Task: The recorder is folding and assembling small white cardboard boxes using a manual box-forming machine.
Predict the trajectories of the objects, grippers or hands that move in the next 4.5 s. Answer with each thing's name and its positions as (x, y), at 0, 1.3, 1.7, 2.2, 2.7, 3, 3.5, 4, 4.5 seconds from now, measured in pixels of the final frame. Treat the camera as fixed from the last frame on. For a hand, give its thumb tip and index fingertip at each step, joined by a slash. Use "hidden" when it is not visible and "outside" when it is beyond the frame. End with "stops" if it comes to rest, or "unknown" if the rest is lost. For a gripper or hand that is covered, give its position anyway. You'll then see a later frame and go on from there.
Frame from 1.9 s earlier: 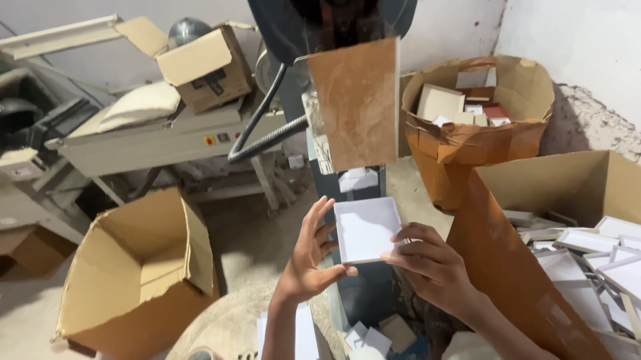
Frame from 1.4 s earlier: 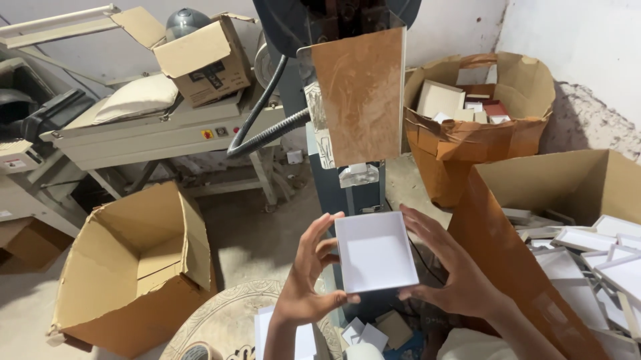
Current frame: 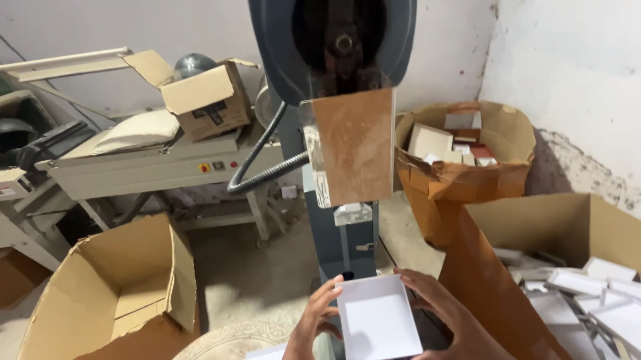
small white cardboard box: (378, 318) outside stops
small white cardboard box: (266, 354) outside (365, 288) (358, 221) (361, 227) (354, 228) (367, 222) (361, 225) (358, 226)
left hand: (349, 353)/(337, 286) outside (331, 290)/(328, 281) (321, 235)/(329, 213) (338, 241)/(350, 224) (319, 238)/(323, 215) (339, 235)/(355, 219) (326, 231)/(329, 215) (323, 231)/(328, 210)
right hand: (417, 358)/(406, 274) (471, 329)/(485, 297) (387, 290)/(384, 253) (383, 225)/(378, 205) (379, 233)/(375, 213) (381, 227)/(372, 207) (378, 231)/(376, 209) (387, 223)/(377, 204) (381, 219)/(376, 203)

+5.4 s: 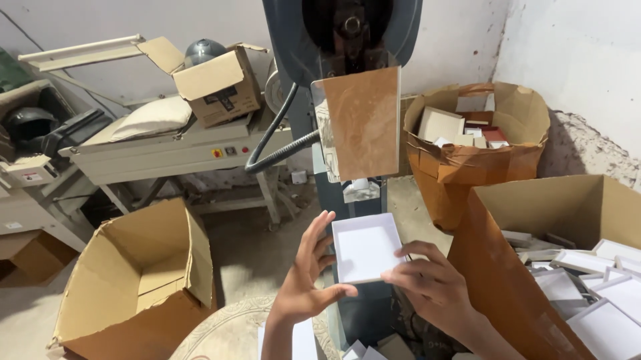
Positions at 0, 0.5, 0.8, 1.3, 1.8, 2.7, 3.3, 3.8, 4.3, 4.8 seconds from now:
small white cardboard box: (368, 248) (396, 304) (478, 299) (626, 290) stops
small white cardboard box: (298, 342) (298, 342) (285, 330) (284, 338) (367, 230) (363, 199) (362, 200) (369, 196) (362, 198) (361, 201)
left hand: (355, 296)/(321, 213) (373, 358)/(337, 263) (320, 331)/(304, 315) (311, 345)/(296, 325) (341, 230)/(336, 221) (330, 205)/(339, 182) (329, 205)/(334, 186) (341, 205)/(353, 189) (331, 203)/(334, 186) (331, 206)/(340, 188)
right hand: (392, 277)/(385, 273) (423, 348)/(430, 253) unknown

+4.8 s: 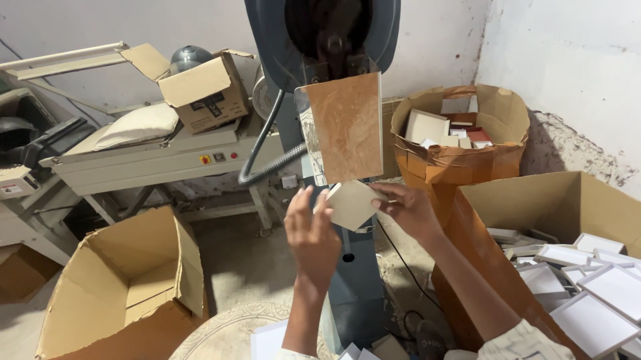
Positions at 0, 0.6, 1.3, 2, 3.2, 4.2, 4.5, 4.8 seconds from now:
small white cardboard box: (352, 205) (357, 203) (358, 212) (378, 261) (551, 245) stops
small white cardboard box: (268, 342) (268, 342) (268, 342) (268, 342) (359, 293) (351, 204) (349, 204) (357, 201)
left hand: (322, 211)/(331, 193) (329, 207)/(329, 192) (346, 223)/(326, 195) (354, 316)/(323, 226) (332, 298)/(329, 292) (323, 209)/(328, 190) (323, 207)/(327, 189) (335, 211)/(345, 195)
right hand: (376, 203)/(373, 184) (378, 199)/(376, 182) (387, 221)/(380, 206) (411, 300)/(403, 218) (380, 295)/(373, 255) (375, 203)/(370, 185) (372, 201)/(367, 181) (369, 204)/(367, 183)

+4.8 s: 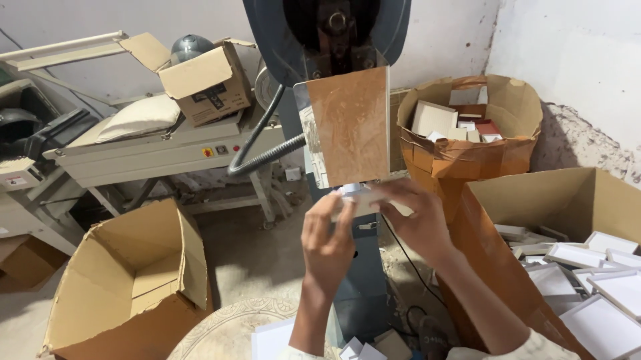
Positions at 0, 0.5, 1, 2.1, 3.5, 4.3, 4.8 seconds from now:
small white cardboard box: (363, 201) (357, 206) (356, 208) (357, 205) (599, 273) stops
small white cardboard box: (271, 341) (271, 341) (271, 341) (271, 341) (278, 345) (359, 227) (352, 206)
left hand: (339, 210)/(350, 194) (326, 210)/(327, 193) (323, 212)/(326, 192) (330, 207)/(330, 192) (310, 350)/(301, 341) (332, 233)/(328, 220) (321, 211)/(328, 190)
right hand: (375, 202)/(373, 181) (382, 200)/(374, 182) (384, 201)/(377, 183) (381, 201)/(378, 184) (569, 352)/(580, 314) (378, 231)/(380, 201) (374, 202)/(371, 182)

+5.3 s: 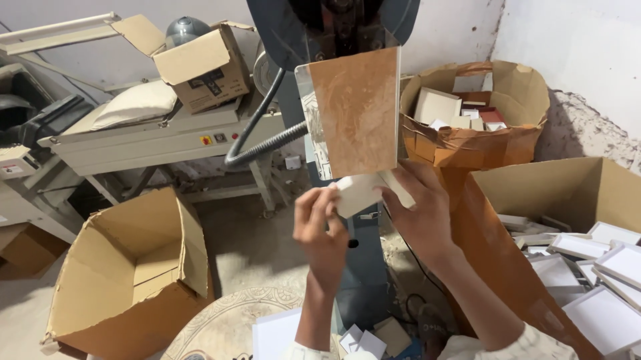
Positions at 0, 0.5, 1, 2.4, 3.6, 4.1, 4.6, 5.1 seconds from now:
small white cardboard box: (361, 194) (353, 197) (354, 199) (350, 193) (365, 206) (392, 275) (435, 299) (557, 274)
left hand: (332, 206)/(337, 190) (323, 203)/(324, 187) (322, 201)/(324, 183) (323, 208)/(325, 192) (344, 216)/(323, 189) (368, 338)/(329, 229) (379, 343)/(340, 276) (314, 343)/(302, 338)
right hand: (381, 196)/(377, 177) (377, 192)/(375, 172) (383, 193)/(376, 171) (382, 196)/(378, 178) (403, 214)/(399, 197) (426, 319)/(424, 225) (466, 348)/(472, 256) (515, 317)/(536, 286)

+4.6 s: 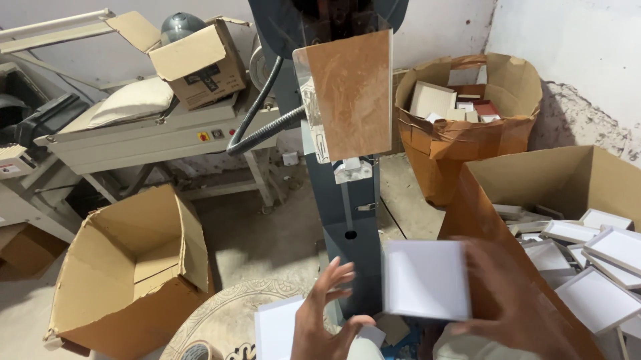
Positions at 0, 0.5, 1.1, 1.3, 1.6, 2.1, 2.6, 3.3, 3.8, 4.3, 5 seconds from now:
small white cardboard box: (426, 279) (544, 253) stops
small white cardboard box: (278, 328) (282, 323) (360, 276) (358, 241) (350, 183) (350, 176) (350, 178) (354, 170) (347, 178) (353, 173) (358, 174)
left hand: (371, 322)/(334, 260) (311, 330)/(299, 326) (331, 289)/(329, 285) (337, 245)/(330, 233) (325, 181)/(324, 165) (321, 182)/(326, 163) (322, 181)/(326, 164) (333, 184)/(342, 168) (320, 183)/(320, 166) (324, 183)/(329, 167) (345, 185)/(352, 173)
right hand: (455, 324)/(462, 238) (505, 298)/(526, 268) (384, 276)/(380, 241) (387, 240)/(381, 215) (376, 180)/(373, 160) (375, 175)/(369, 157) (375, 176)/(369, 157) (375, 180)/(370, 162) (374, 179)/(368, 160) (374, 179)/(374, 157) (373, 184)/(372, 163)

